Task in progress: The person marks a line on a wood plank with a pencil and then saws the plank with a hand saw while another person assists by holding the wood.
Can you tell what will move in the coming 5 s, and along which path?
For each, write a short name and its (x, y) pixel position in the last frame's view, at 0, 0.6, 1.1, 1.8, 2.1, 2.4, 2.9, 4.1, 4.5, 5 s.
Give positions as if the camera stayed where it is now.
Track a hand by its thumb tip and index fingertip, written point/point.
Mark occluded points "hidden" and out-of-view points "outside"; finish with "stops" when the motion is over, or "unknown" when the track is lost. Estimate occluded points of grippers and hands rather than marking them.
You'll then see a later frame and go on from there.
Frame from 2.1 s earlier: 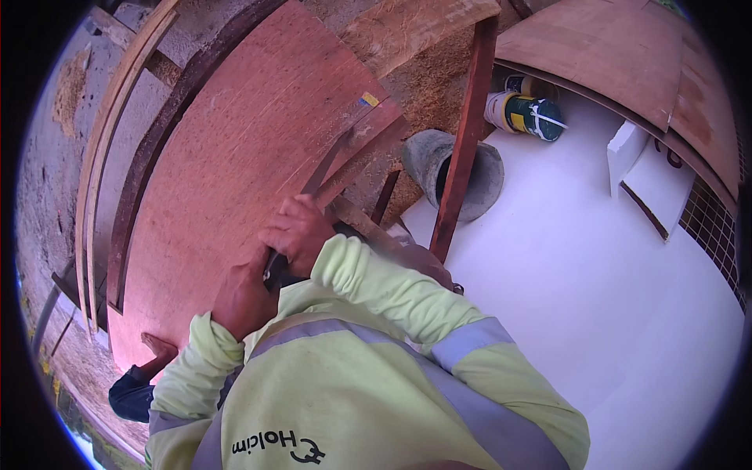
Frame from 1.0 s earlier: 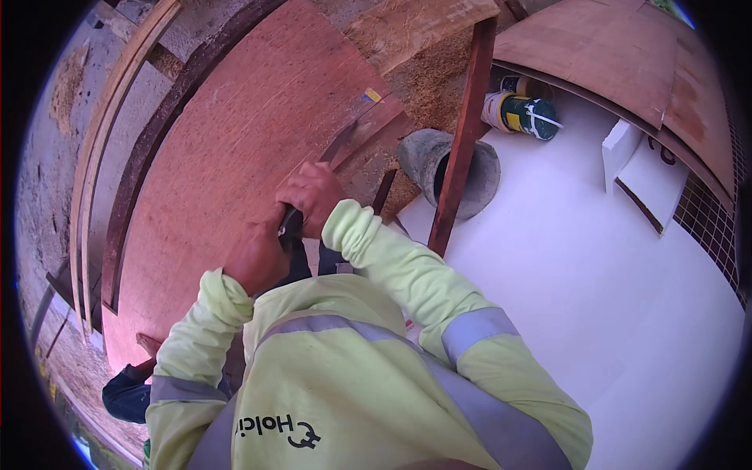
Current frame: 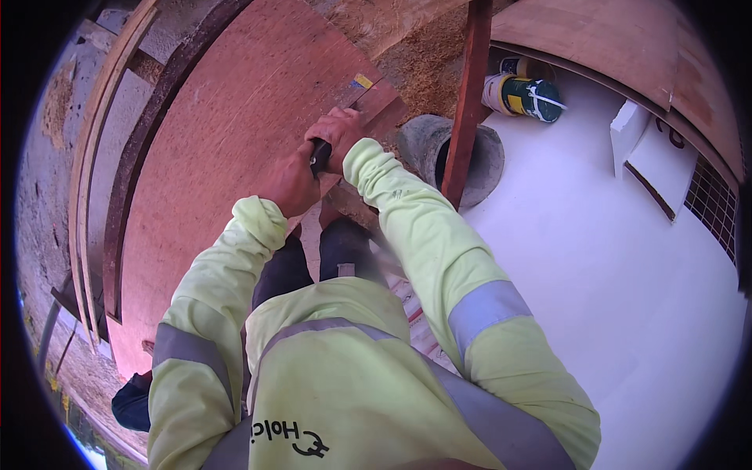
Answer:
hand saw with black handle: (321, 153) (316, 159) (318, 153) (277, 213) (264, 219) (239, 269) (267, 221) (277, 215) (302, 165) (286, 181)
left hand: (318, 179)/(312, 158) (308, 185)/(304, 166) (312, 185)/(303, 167) (278, 234)/(276, 204) (265, 230)/(266, 206) (250, 284)/(248, 262) (270, 234)/(271, 210) (274, 230)/(275, 199) (292, 187)/(296, 169) (280, 203)/(279, 178)
right hand: (311, 160)/(307, 144) (302, 174)/(298, 158) (300, 168)/(300, 153) (277, 215)/(272, 199) (268, 214)/(268, 200) (245, 258)/(241, 247) (268, 223)/(265, 207) (275, 206)/(274, 190) (294, 177)/(296, 161) (279, 192)/(281, 175)

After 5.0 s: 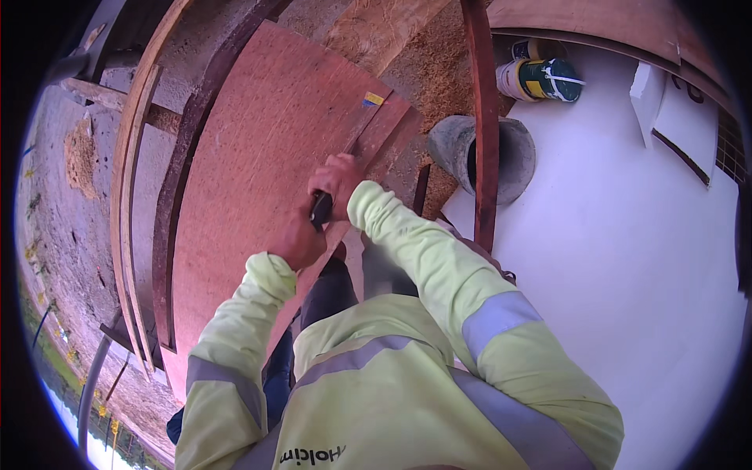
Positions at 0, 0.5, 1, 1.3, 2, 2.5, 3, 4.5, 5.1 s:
hand saw with black handle: (322, 207) (300, 259) (286, 325) (335, 199) (300, 284) (317, 242) (332, 204) (336, 192) (341, 193)
left hand: (318, 229)/(315, 205) (299, 270)/(298, 243) (289, 326)/(283, 293) (331, 222)/(326, 202) (299, 301)/(295, 272) (319, 265)/(311, 241) (326, 228)/(323, 210) (341, 221)/(333, 206) (343, 217)/(335, 201)
right hand: (316, 218)/(316, 202) (300, 256)/(298, 240) (289, 306)/(286, 293) (325, 211)/(322, 195) (303, 277)/(296, 267) (318, 248)/(311, 234) (328, 218)/(320, 203) (353, 183)/(342, 154) (390, 100)/(413, 98)

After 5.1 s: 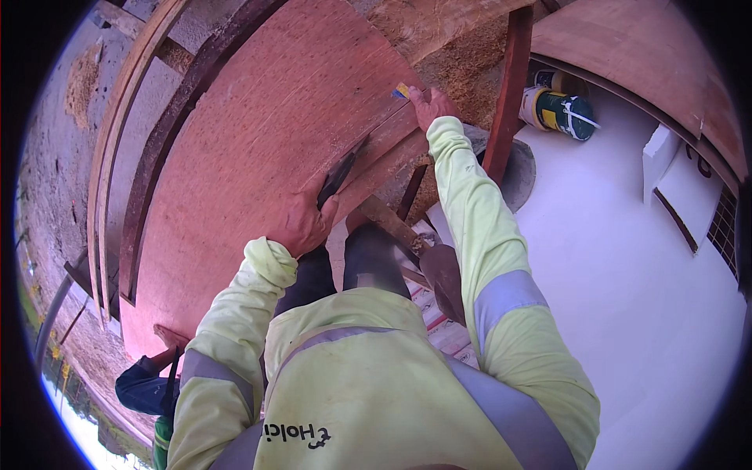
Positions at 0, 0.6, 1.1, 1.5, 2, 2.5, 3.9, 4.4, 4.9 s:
hand saw with black handle: (341, 173) (314, 215) (276, 270) (302, 237) (322, 210) (340, 178) (326, 208) (264, 317) (285, 265)
left hand: (338, 199)/(332, 180) (306, 246)/(296, 225) (270, 304)/(260, 273) (290, 277)/(283, 251) (307, 251)/(299, 228) (328, 212)/(317, 191) (324, 232)/(327, 188) (271, 339)/(260, 294) (283, 294)/(282, 253)
right hand: (412, 89)/(433, 92) (411, 91)/(435, 95) (418, 92)/(441, 97) (415, 90)/(437, 95) (412, 89)/(432, 93) (407, 85)/(427, 89) (329, 202)/(327, 185) (266, 297)/(265, 282) (285, 264)/(282, 249)

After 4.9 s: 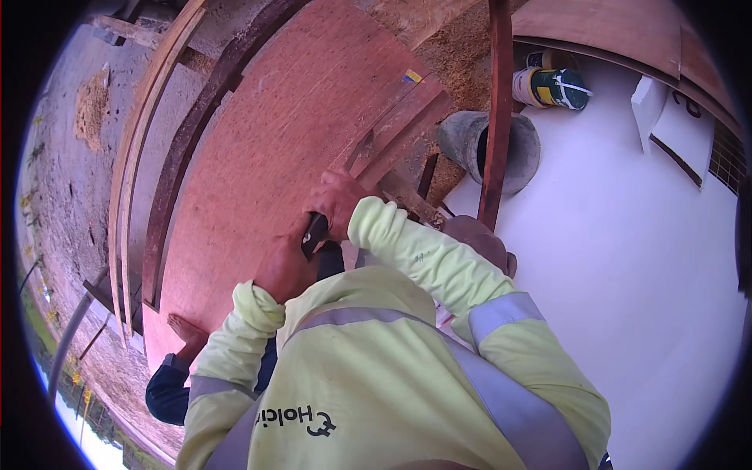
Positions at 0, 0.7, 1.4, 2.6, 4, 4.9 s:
hand saw with black handle: (316, 230) (294, 282) (309, 242) (328, 204) (293, 278) (352, 166)
left hand: (316, 257)/(314, 217) (300, 290)/(294, 252) (314, 254)/(309, 220) (328, 227)/(322, 197) (291, 292)/(286, 260) (344, 193)/(340, 169)
right hand: (316, 232)/(313, 217) (299, 264)/(293, 252) (310, 232)/(304, 220) (319, 216)/(317, 200) (297, 265)/(289, 252) (340, 181)/(339, 167)

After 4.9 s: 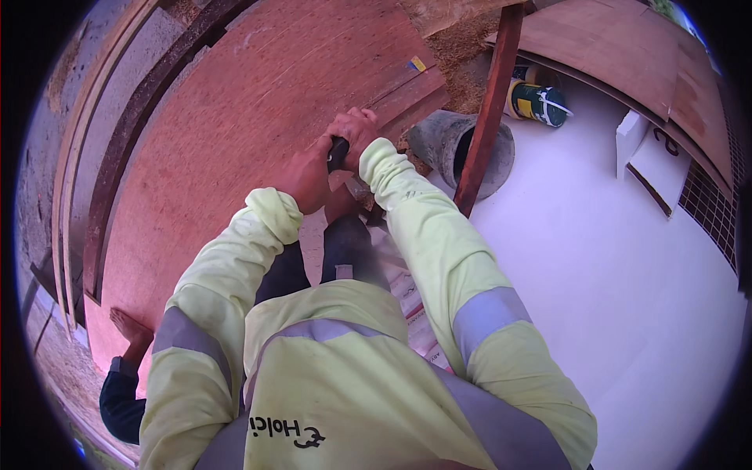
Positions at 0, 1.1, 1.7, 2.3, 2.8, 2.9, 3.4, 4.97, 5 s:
hand saw with black handle: (338, 152) (326, 161) (336, 155) (328, 173) (367, 144) (363, 143) (358, 143) (313, 132) (315, 132)
left hand: (326, 181)/(325, 154) (314, 189)/(314, 161) (321, 181)/(320, 153) (315, 205)/(314, 173) (327, 184)/(327, 164) (348, 168)/(345, 151) (351, 172)/(342, 151) (280, 316)/(260, 307) (281, 318)/(262, 310)
right hand: (321, 167)/(324, 151) (307, 174)/(310, 159) (315, 171)/(319, 156) (312, 184)/(313, 168) (337, 150)/(337, 144) (352, 145)/(349, 139) (356, 144)/(351, 131) (338, 133)/(329, 120) (335, 135)/(326, 122)

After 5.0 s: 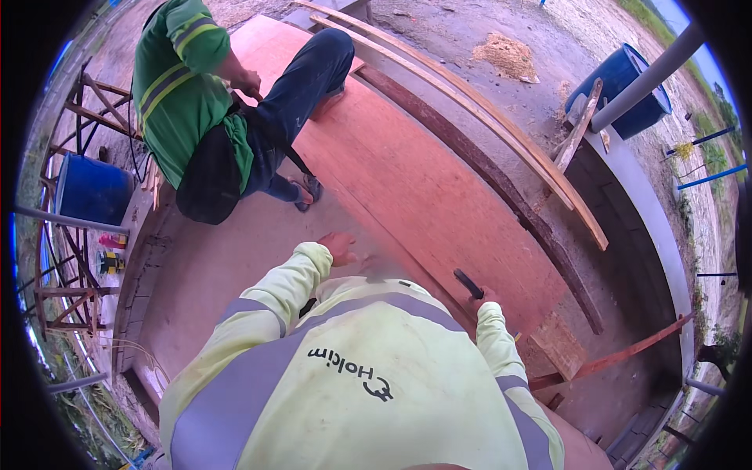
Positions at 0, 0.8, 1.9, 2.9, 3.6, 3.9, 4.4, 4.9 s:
left hand: (352, 264)/(350, 246) (342, 272)/(336, 257) (342, 269)/(337, 255) stops

